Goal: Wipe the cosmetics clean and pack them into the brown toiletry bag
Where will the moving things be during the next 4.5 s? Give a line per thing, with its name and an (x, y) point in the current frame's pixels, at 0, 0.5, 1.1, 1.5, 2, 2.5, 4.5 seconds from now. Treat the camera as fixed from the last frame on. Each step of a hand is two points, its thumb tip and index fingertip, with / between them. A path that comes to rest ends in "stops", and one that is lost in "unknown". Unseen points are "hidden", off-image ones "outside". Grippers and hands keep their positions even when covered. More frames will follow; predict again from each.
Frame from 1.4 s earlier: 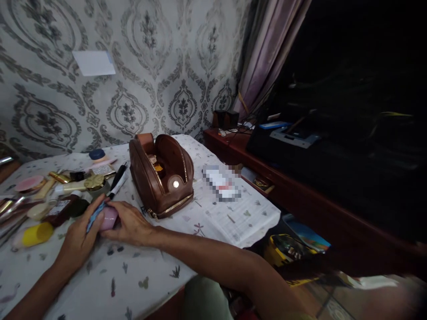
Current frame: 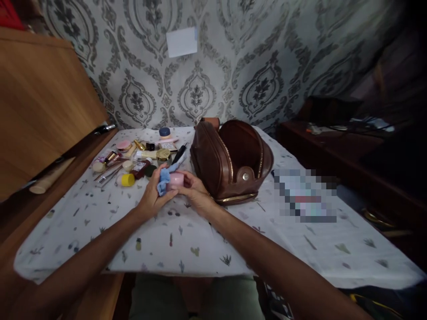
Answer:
blue cleaning cloth: (163, 180) (166, 182) (167, 186) (156, 183) (161, 188) (163, 196) (202, 163)
left hand: (176, 190)/(167, 164) (175, 192)/(170, 166) (177, 193)/(175, 170) (175, 193)/(170, 170) (170, 191)/(168, 187) (163, 175)/(166, 185) (202, 166)/(219, 153)
right hand: (172, 188)/(175, 172) (175, 179)/(172, 176) (175, 182)/(174, 177) (170, 187)/(172, 174) (170, 185)/(174, 168) (170, 193)/(165, 179) (222, 164)/(226, 159)

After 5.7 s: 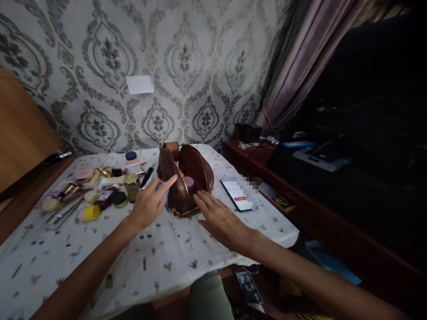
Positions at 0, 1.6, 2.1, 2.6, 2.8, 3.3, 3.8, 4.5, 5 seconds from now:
blue cleaning cloth: (160, 188) (126, 180) (129, 178) (129, 193) (128, 207) (144, 208) (131, 208) (124, 210) (123, 208)
frosted jar with gold lid: (131, 182) (131, 182) (134, 180) (139, 195) (142, 205) (147, 212) (140, 211) (137, 209) (138, 207)
left hand: (163, 192)/(175, 176) (117, 180)/(131, 168) (139, 180)/(133, 177) (143, 191)/(138, 188) (136, 194)/(133, 188) (151, 206)/(149, 197) (132, 195)/(138, 202) (124, 192)/(129, 201) (127, 198)/(135, 199)
right hand: (201, 216)/(194, 198) (141, 219)/(134, 219) (139, 222)/(134, 222) (137, 215)/(147, 187) (137, 217)/(143, 193) (142, 215)/(138, 204) (132, 221)/(136, 202) (134, 222)/(135, 199) (134, 212)/(137, 204)

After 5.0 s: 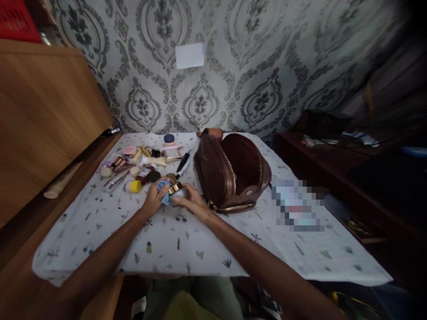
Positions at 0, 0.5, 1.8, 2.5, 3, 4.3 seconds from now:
left hand: (169, 183)/(173, 184) (174, 189)/(179, 188) (170, 184)/(172, 178) (158, 175)/(165, 178) (182, 200)/(175, 175) (168, 174)/(170, 187)
right hand: (173, 198)/(175, 189) (174, 193)/(178, 180) (172, 198)/(178, 177) (165, 211)/(170, 185) (181, 188)/(178, 179) (175, 201)/(176, 179)

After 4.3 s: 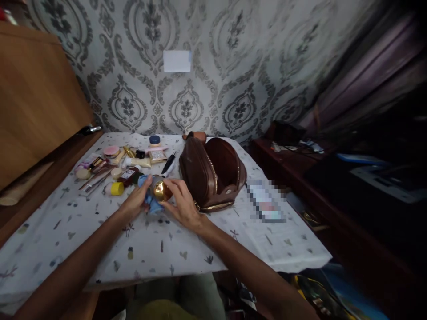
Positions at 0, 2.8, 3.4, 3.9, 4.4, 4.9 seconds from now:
blue cleaning cloth: (149, 196) (214, 219) (212, 219) (208, 211) stops
frosted jar with gold lid: (160, 189) hidden (221, 182) (226, 184) (225, 182) (222, 183)
left hand: (154, 174)/(156, 188) (205, 224)/(218, 195) (199, 221)/(216, 198) (195, 210)/(217, 191) stops
right hand: (161, 201)/(162, 179) (222, 193)/(217, 183) (224, 199)/(227, 200) (238, 216)/(227, 197) (227, 204)/(222, 188) (223, 203)/(221, 199)

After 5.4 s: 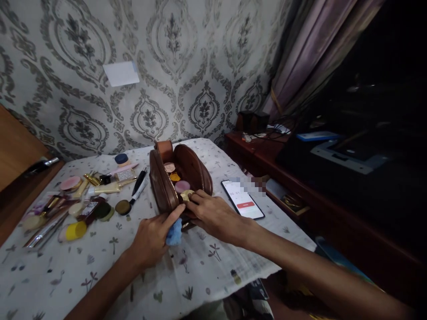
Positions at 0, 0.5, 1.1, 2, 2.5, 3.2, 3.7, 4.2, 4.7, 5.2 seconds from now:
blue cleaning cloth: (174, 232) (173, 230) (174, 229) (127, 208) (77, 203) (84, 203) (102, 213) (103, 214) (109, 218) (111, 215)
small jar with dark green lid: (104, 212) (104, 212) (104, 212) (104, 212) (104, 212) (104, 212) (113, 212) (123, 213) (126, 216) (128, 215)
left hand: (166, 232)/(181, 205) (162, 234)/(181, 205) (162, 234)/(181, 206) (122, 216)/(128, 196) (78, 201)/(78, 196) (89, 202)/(89, 197) (109, 214)/(109, 206) (112, 209)/(113, 215) (105, 205)/(126, 204) (116, 208)/(126, 202)
right hand: (191, 217)/(186, 210) (188, 196)/(185, 194) (188, 204)/(182, 197) (141, 233)/(150, 236) (121, 221)/(118, 222) (125, 220)/(119, 218) (120, 223)/(117, 216) (111, 225)/(116, 209) (122, 228)/(119, 209) (117, 227)/(124, 208)

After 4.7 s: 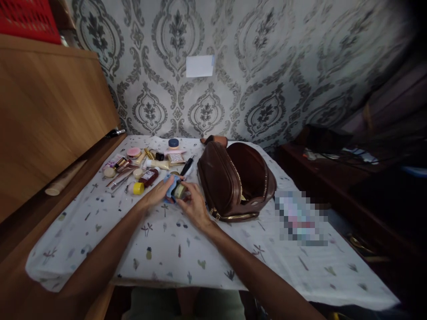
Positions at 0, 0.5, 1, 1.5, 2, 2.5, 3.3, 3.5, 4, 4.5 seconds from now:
left hand: (175, 176)/(183, 181) (180, 181)/(183, 179) (184, 191)/(185, 181) (181, 185)/(181, 186) (176, 178)/(177, 184) (180, 180)/(177, 184) (182, 185)/(181, 188) (180, 186)/(180, 187) (179, 189)/(180, 188) (179, 190)/(180, 186)
right hand: (178, 199)/(178, 183) (176, 197)/(181, 184) (190, 182)/(183, 194) (189, 187)/(184, 194) (185, 196)/(181, 193) (176, 204)/(178, 187) (182, 201)/(182, 185) stops

